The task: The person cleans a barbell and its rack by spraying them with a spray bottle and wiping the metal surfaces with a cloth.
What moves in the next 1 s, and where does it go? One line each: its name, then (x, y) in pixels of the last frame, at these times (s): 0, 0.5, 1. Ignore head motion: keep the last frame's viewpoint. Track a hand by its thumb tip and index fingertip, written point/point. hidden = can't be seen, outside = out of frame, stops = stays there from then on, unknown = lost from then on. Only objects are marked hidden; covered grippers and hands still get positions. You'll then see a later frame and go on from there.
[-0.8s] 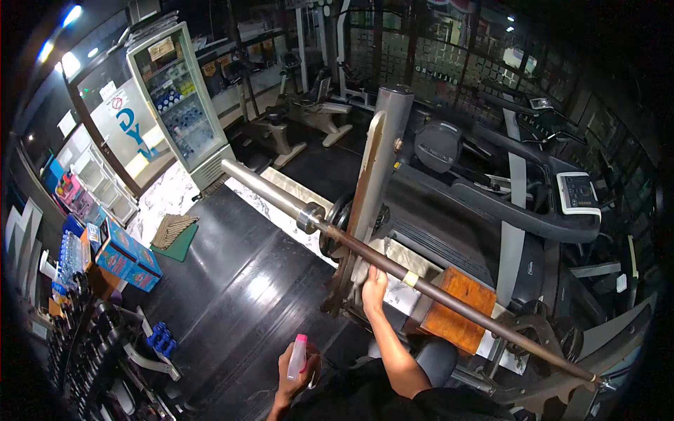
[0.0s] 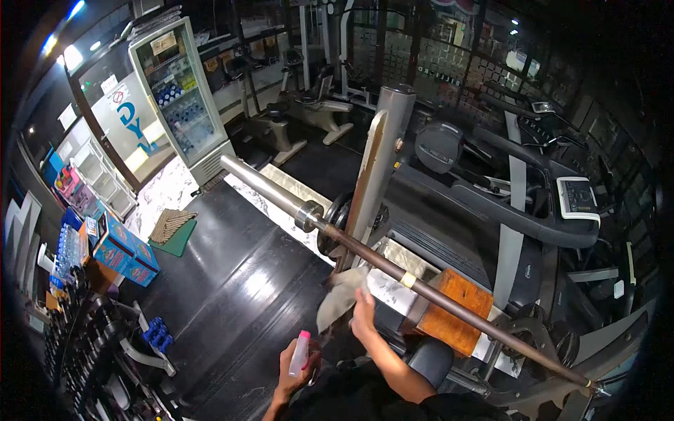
spray bottle with pink cap: (300, 354) (301, 356) (313, 327)
grey-beige cleaning cloth: (340, 298) (336, 295) (366, 318)
left hand: (318, 348)/(314, 343) (321, 354)/(313, 345) (336, 340)/(329, 318)
right hand: (357, 288)/(357, 280) (342, 289)/(346, 281) (387, 310)/(369, 303)

